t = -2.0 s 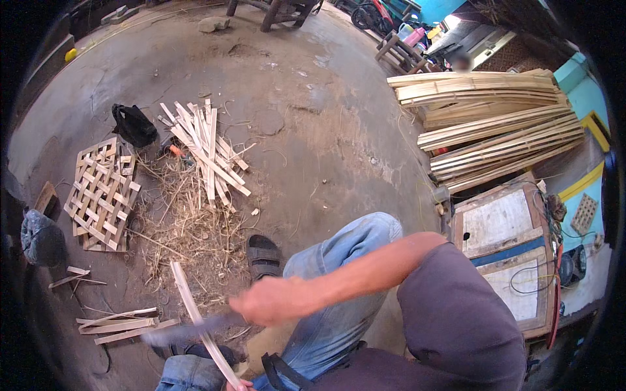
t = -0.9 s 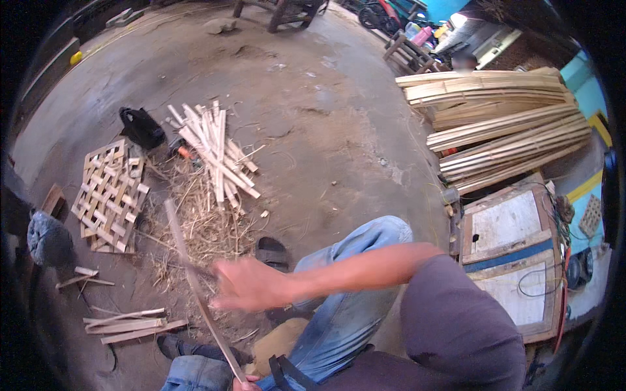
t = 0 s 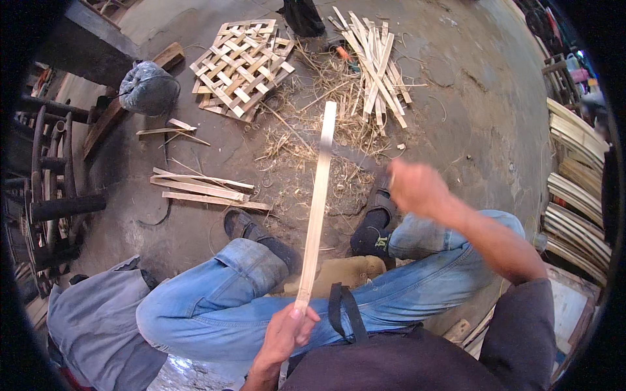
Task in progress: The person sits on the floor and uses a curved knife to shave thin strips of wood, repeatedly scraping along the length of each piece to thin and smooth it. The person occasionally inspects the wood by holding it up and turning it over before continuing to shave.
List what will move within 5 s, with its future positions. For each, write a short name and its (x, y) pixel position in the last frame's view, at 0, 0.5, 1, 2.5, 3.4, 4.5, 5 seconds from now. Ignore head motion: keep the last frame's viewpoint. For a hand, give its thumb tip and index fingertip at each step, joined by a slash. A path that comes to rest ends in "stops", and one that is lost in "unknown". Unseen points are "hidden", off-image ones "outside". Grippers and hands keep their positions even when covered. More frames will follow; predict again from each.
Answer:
curved knife with wooden handle: (360, 159) (372, 138) (341, 214) (324, 259) (340, 200) (332, 216) (371, 144)
thin pale wood strip: (315, 225) (341, 218) (318, 230) (297, 225) (300, 245) (296, 252) (336, 259)
left hand: (299, 309)/(315, 312) (322, 302)/(327, 284) (304, 300)/(320, 301) (293, 290)/(301, 292) (298, 300)/(312, 304) (291, 301)/(310, 308) (314, 319)/(330, 324)
right hand: (396, 182)/(401, 174) (353, 178)/(359, 173) (381, 230)/(388, 218) (352, 259)/(358, 242) (373, 230)/(375, 221) (374, 240)/(377, 230) (354, 186)/(361, 180)

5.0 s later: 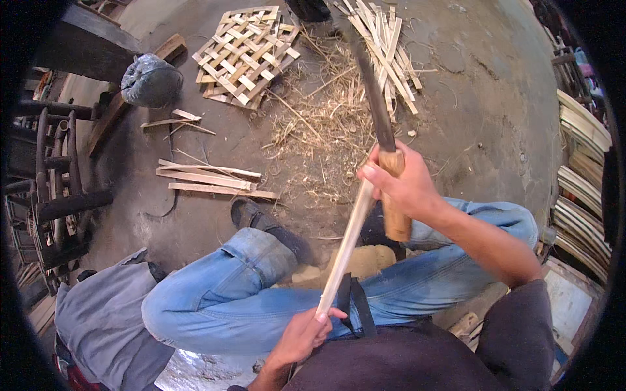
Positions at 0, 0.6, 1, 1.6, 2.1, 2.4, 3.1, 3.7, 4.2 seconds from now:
curved knife with wooden handle: (382, 129) (354, 191) (332, 216) (339, 282) (330, 248) (331, 271) (353, 177) (345, 187) (376, 126)
thin pale wood strip: (346, 249) (315, 260) (302, 263) (315, 247) (312, 243) (316, 248) (314, 255) (325, 251) (359, 207)
left hand: (323, 312)/(340, 316) (310, 285)/(321, 285) (304, 283)/(315, 266) (315, 290)/(326, 288) (301, 286)/(316, 279) (302, 285)/(320, 277) (306, 294)/(327, 293) (307, 292)/(323, 272) (340, 233)/(353, 239)
right hand: (366, 173)/(373, 167) (399, 216)/(402, 208) (369, 218)/(381, 207) (380, 269)/(379, 262) (376, 252)/(374, 244) (380, 266)/(380, 259) (394, 199)/(398, 192) (398, 189)/(399, 181) (351, 159)/(348, 149)

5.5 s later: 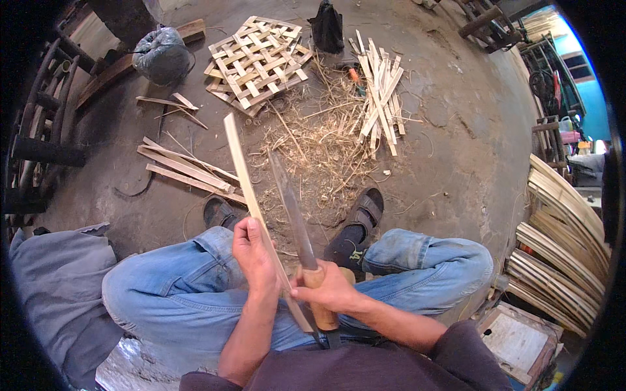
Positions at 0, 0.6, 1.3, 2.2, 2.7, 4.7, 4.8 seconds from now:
curved knife with wooden handle: (302, 244) (413, 126) (397, 166) (347, 187) (355, 200) (262, 191) (262, 193)
thin pale wood strip: (260, 223) (378, 100) (378, 100) (378, 100) (378, 100) hidden hidden
thin pale wood strip: (186, 170) (186, 170) (179, 167) (280, 147) (313, 183) (238, 171) (240, 169)
left hand: (251, 221)/(258, 219) (267, 214)/(272, 205) (220, 172)/(220, 169) (231, 73)/(227, 74) (250, 124)/(244, 98) (233, 148)/(244, 168) (236, 146)/(246, 168)
right hand: (291, 292)/(294, 280) (398, 149)/(401, 147) (393, 199)/(398, 192) (332, 237)/(337, 223) (339, 240)/(341, 228) (282, 219)/(284, 211) (272, 219)/(273, 207)

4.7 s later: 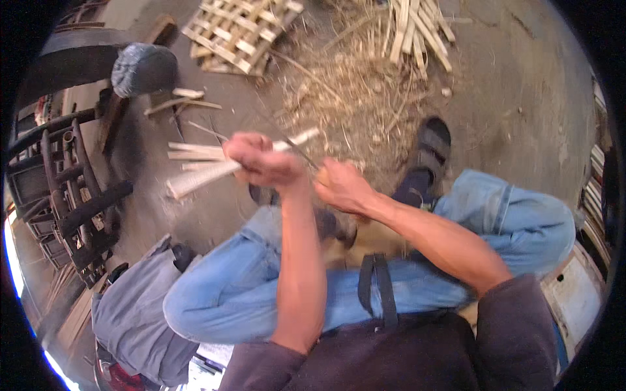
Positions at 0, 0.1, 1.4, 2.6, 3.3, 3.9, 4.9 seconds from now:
curved knife with wooden handle: (298, 152) (298, 154) (318, 145) (318, 146) (325, 145) (319, 134) (319, 155)
thin pale wood strip: (245, 160) (246, 157) (249, 161) (266, 167) (267, 166) (237, 183) (258, 167)
left hand: (218, 149)/(250, 154) (219, 147)/(252, 153) (199, 163)/(234, 160) (212, 180)/(239, 174) (214, 175)/(240, 170) (155, 218)/(197, 201) (191, 178)/(225, 175)
right hand: (329, 178)/(331, 165) (316, 182)/(316, 165) (326, 176)/(335, 174) (331, 180)/(336, 174) (335, 174)/(337, 164) (337, 168)/(342, 155) (321, 182)/(324, 172)

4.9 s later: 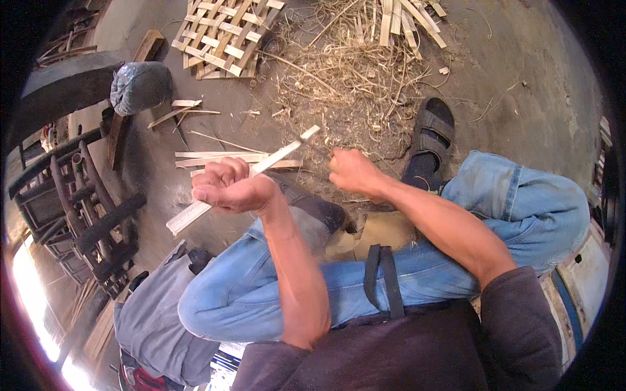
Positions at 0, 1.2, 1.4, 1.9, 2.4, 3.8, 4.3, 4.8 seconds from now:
curved knife with wooden handle: (318, 152) (317, 151) (296, 148) (289, 144) (327, 139) (300, 153) (329, 116) (297, 101)
thin pale wood strip: (249, 174) (248, 170) (248, 169) (217, 194) (226, 189) (247, 174) (236, 194) (286, 215)
left hand: (185, 193)/(220, 185) (181, 186)/(218, 181) (181, 186)/(217, 178) (138, 237)/(175, 221) (154, 215)/(192, 201) (181, 203)/(212, 188) (166, 276)/(196, 236) (265, 255)/(296, 232)
right hand: (323, 178)/(326, 168) (333, 175)/(335, 165) (327, 178)/(326, 166) (330, 175)/(333, 160) (341, 164)/(347, 151) (328, 180)/(329, 166) (308, 128)/(309, 135) (275, 161)/(277, 155)

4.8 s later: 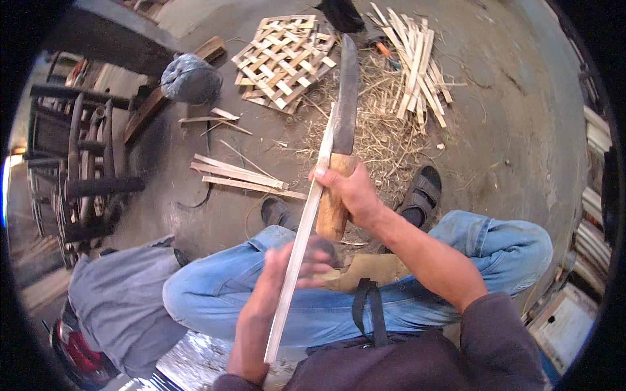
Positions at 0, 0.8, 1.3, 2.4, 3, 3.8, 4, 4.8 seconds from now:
curved knife with wooden handle: (343, 137) (349, 189) (361, 143) (364, 162) (320, 202) (358, 215) (360, 210) (352, 212)
thin pale wood strip: (307, 220) (308, 245) (307, 251) (338, 249) (319, 250) (331, 264) stops
left hand: (283, 244)/(309, 238) (310, 268)/(317, 258) (313, 269)/(316, 252) (338, 279)/(348, 263) (313, 274)/(329, 282) (325, 279)/(337, 293) (327, 284)/(339, 298) (331, 293)/(341, 286)
right hand: (315, 173)/(314, 172) (393, 206)/(397, 199) (406, 174)/(406, 161) (345, 191)/(353, 184) (352, 213)/(356, 206) (401, 219)/(402, 215) (403, 213)/(404, 208) (390, 225)/(393, 211)

